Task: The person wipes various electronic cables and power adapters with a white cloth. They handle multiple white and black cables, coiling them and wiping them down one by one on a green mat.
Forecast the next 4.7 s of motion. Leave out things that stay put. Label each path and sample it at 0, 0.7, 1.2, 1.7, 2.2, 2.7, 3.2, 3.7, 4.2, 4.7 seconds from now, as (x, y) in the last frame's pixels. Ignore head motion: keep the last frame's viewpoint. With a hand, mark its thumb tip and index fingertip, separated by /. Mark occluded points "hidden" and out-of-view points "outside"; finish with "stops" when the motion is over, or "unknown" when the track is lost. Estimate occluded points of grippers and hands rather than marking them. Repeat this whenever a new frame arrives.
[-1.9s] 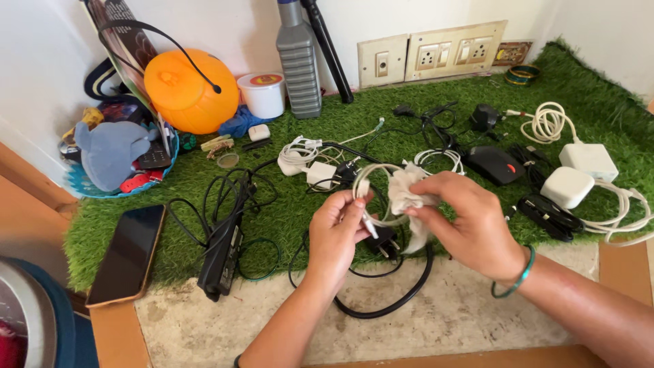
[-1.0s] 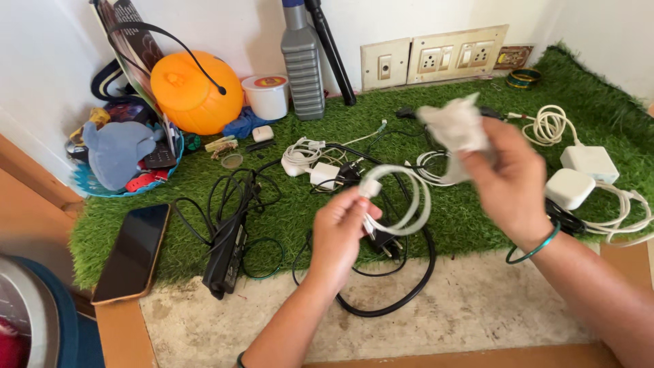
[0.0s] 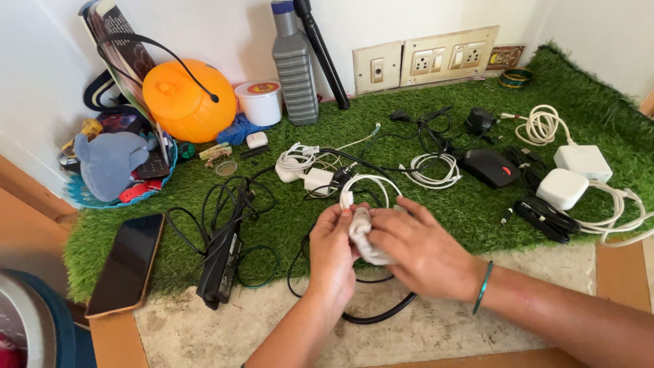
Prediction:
coiled white USB cable: (371, 196) (368, 222) (358, 193) (356, 185) (361, 199) (371, 201) (379, 205) (387, 210) (395, 214) (379, 199)
white wiping cloth: (367, 235) (390, 222) (395, 211) (425, 202) (381, 217) (405, 241) (394, 232) (409, 227) (424, 223) (407, 186)
left hand: (346, 208)/(359, 204) (347, 205)/(351, 199) (334, 208)/(344, 204) (331, 197)/(343, 192) (351, 210)/(362, 212) (372, 216)/(380, 220) (377, 230)/(381, 229) (380, 228)/(379, 228) (383, 229)/(392, 220) (366, 211)/(371, 209)
right hand: (395, 262)/(376, 239) (393, 225)/(384, 226) (401, 217)/(396, 185) (425, 179)/(423, 185) (389, 257)/(376, 250) (416, 228)/(407, 214) (406, 219)/(399, 211) (404, 228)/(385, 206) (417, 209)/(407, 200) (397, 233)/(422, 160)

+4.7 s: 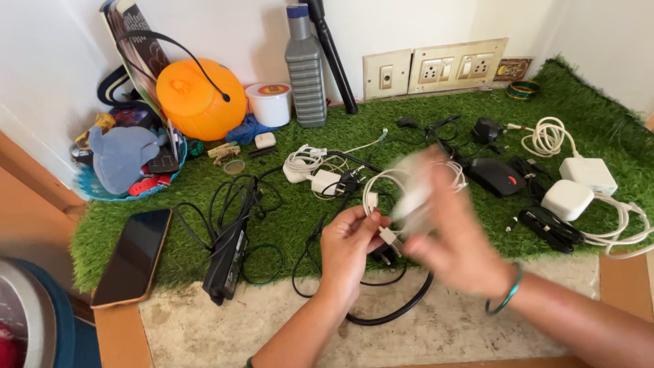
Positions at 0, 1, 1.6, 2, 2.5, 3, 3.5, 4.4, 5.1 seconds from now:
coiled white USB cable: (386, 202) (374, 229) (372, 198) (389, 217) (381, 222) (395, 221) (368, 232) (388, 224) (375, 205)
white wiping cloth: (417, 189) (394, 245) (377, 216) (417, 217) (404, 232) (466, 183) (394, 244) (401, 216) (436, 198)
left hand: (374, 213)/(378, 212) (352, 200)/(349, 194) (350, 206)/(356, 203) (371, 213)/(377, 212) (373, 219)/(381, 212) (368, 208)/(371, 190) (353, 203)/(362, 194) (363, 208)/(362, 197) (348, 198)/(350, 191)
right hand: (405, 236)/(433, 164) (399, 231)/(395, 234) (402, 251)/(375, 230) (420, 227)/(433, 218) (399, 233)/(392, 196) (459, 163)/(448, 159) (392, 253)/(384, 232) (428, 201)/(403, 196) (448, 175)/(433, 174)

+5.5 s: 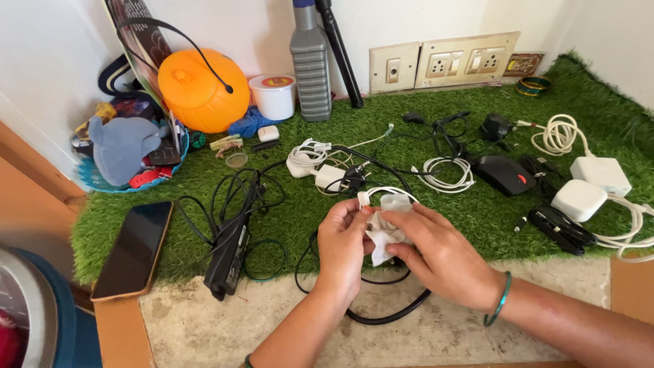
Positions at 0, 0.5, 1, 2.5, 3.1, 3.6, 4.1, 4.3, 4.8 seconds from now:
coiled white USB cable: (388, 202) (400, 217) (368, 221) (374, 194) (376, 193) (374, 192) (397, 210) (405, 250) (411, 245)
white wiping cloth: (386, 231) (443, 167) (396, 228) (433, 186) (440, 200) (390, 230) (398, 235) (406, 221) (432, 219)
left hand: (367, 207)/(372, 204) (369, 207)/(375, 200) (347, 196)/(352, 189) (347, 194)/(355, 195) (352, 201)/(357, 198) (354, 207)/(358, 206) (376, 219)/(385, 210) (389, 221)/(397, 217) (391, 221)/(395, 216)
right hand: (393, 248)/(382, 218) (452, 199)/(451, 186) (404, 228)/(401, 231) (450, 197)/(436, 166) (453, 212)/(444, 177) (404, 245)/(394, 230) (407, 250)/(387, 234) (423, 231)/(399, 208) (430, 203)/(432, 199)

